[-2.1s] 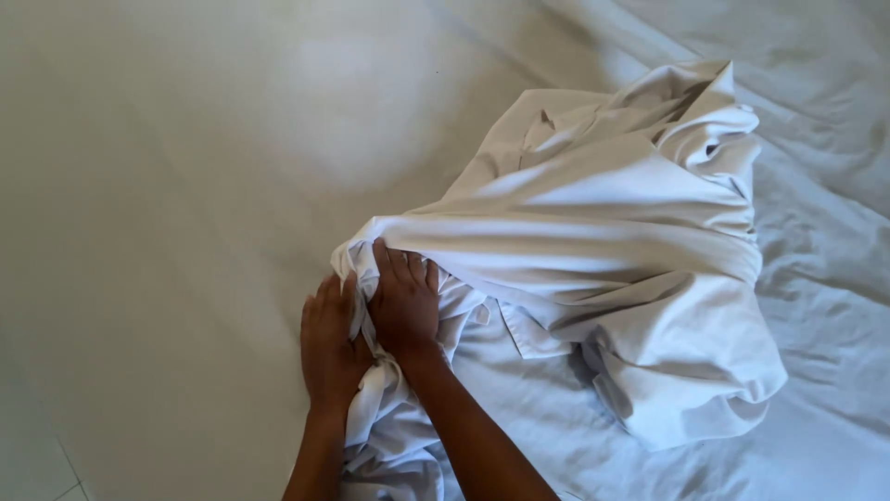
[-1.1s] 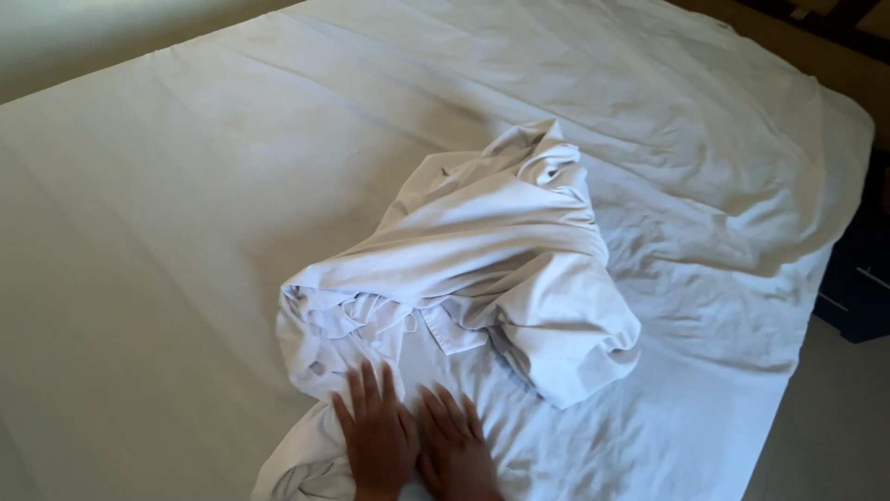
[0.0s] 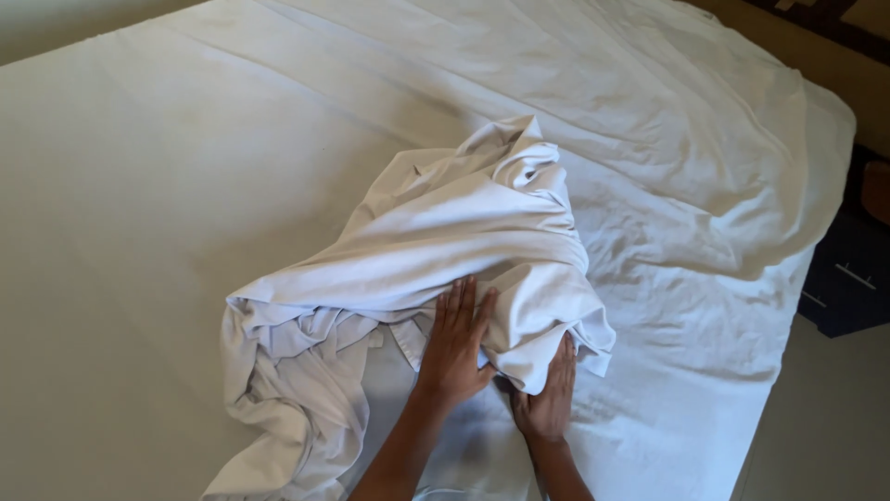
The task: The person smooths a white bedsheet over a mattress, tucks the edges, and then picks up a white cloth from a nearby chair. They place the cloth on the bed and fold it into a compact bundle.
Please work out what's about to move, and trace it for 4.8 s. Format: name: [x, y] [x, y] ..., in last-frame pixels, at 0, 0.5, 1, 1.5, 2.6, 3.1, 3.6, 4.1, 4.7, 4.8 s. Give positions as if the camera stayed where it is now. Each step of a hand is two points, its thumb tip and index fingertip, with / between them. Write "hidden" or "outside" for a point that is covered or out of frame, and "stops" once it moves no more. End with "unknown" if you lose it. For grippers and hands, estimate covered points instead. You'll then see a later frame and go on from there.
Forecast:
crumpled white cloth: [431, 276] [421, 280] [407, 312] [417, 337] [396, 342] [378, 353] [350, 367] [350, 362] [355, 353] [360, 362]
left hand: [492, 362]/[491, 289] [461, 368]/[483, 320] [438, 456]/[443, 407] [415, 499]/[417, 475] [406, 432]/[413, 401] [342, 429]/[351, 414] [305, 486]/[297, 460] [336, 475]/[326, 429] [337, 464]/[328, 436] [347, 466]/[327, 441]
right hand: [510, 372]/[558, 336] [509, 362]/[519, 336] [484, 429]/[495, 424] [506, 491]/[514, 489] [457, 418]/[448, 385] [382, 417]/[368, 411] [314, 473]/[299, 462] [350, 465]/[337, 453] [352, 468]/[349, 455] [376, 447]/[369, 436]

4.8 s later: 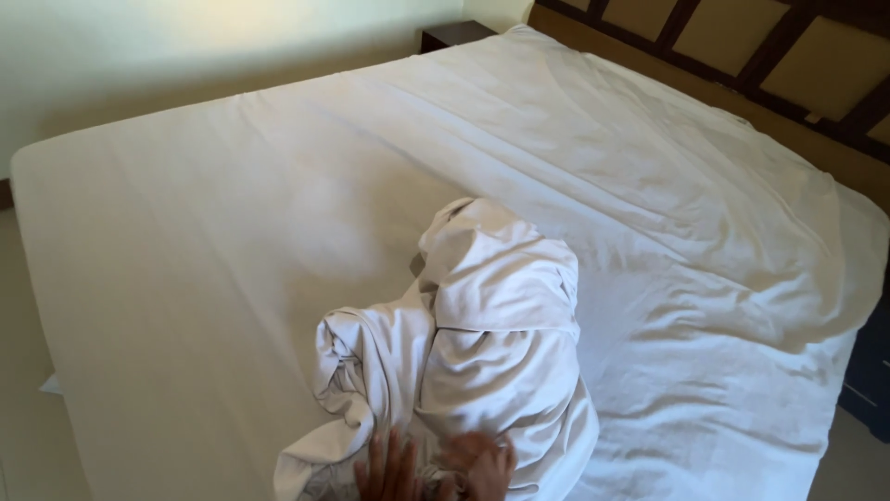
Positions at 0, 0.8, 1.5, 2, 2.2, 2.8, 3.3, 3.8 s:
crumpled white cloth: [445, 373] [443, 359] [445, 363] [447, 361] [463, 361] [475, 378] stops
left hand: [424, 471]/[411, 441] [448, 367]/[456, 337] [445, 433]/[454, 400] [492, 403]/[503, 376] [607, 402]/[620, 373] [610, 470]/[614, 450] stops
right hand: [453, 457]/[448, 444] [483, 373]/[485, 336] [489, 438]/[485, 398] [513, 437]/[510, 413] [614, 444]/[614, 418] [647, 491]/[642, 459] [643, 485]/[639, 455] [631, 488]/[636, 457]

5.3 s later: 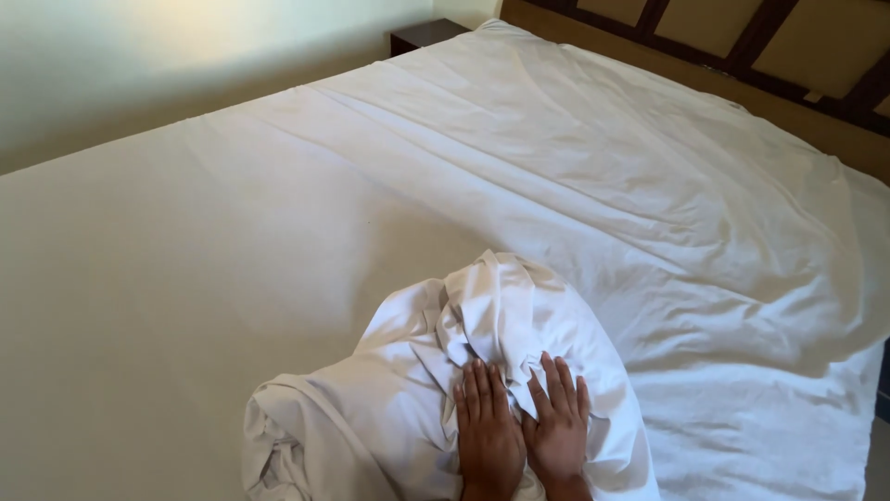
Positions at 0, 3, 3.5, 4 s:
crumpled white cloth: [452, 397] [499, 431] stops

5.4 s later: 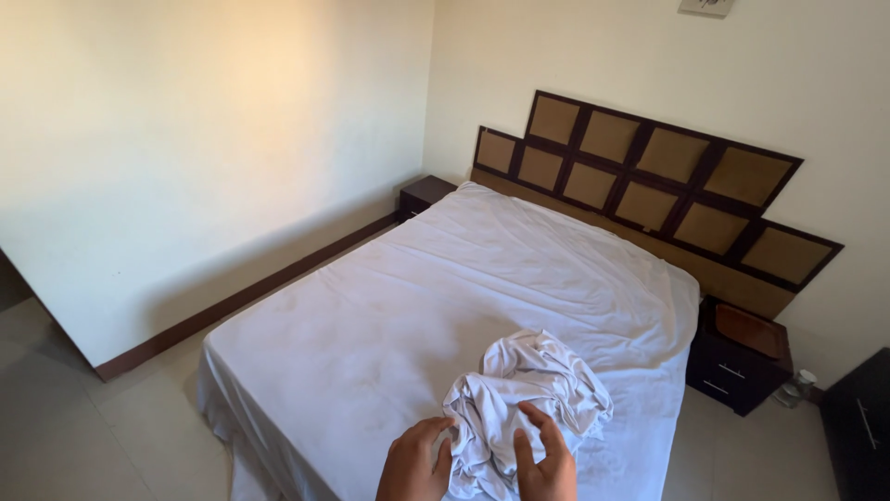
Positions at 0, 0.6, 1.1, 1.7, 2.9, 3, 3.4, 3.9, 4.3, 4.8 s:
left hand: [446, 441]/[450, 421] [481, 420]/[487, 404] [411, 380]/[426, 366] [368, 338]/[378, 328] [292, 269]/[310, 265] [296, 276]/[312, 272] [351, 285]/[364, 281] [378, 271]/[392, 270] [358, 256]/[372, 261] [361, 260]/[375, 265]
right hand: [520, 433]/[525, 407] [539, 431]/[547, 410] [464, 404]/[477, 389] [420, 351]/[432, 337] [313, 289]/[331, 281] [319, 291]/[337, 283] [374, 294]/[389, 286] [395, 284]/[410, 277] [370, 273]/[386, 269] [373, 280]/[389, 277]

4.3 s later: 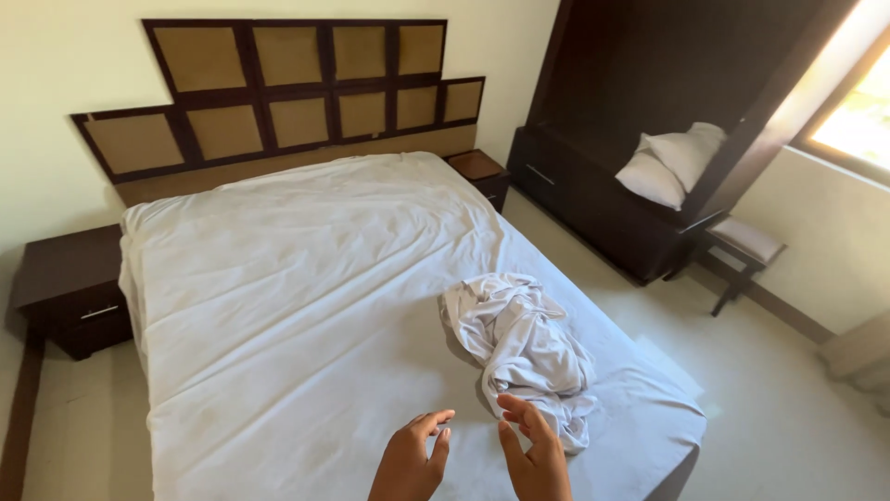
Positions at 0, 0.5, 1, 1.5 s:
left hand: [445, 433]/[450, 413] [471, 429]/[474, 411] [488, 401]/[484, 387] [488, 360]/[482, 343]
right hand: [504, 423]/[504, 397] [519, 424]/[520, 399] [504, 378]/[499, 361] [517, 337]/[510, 324]

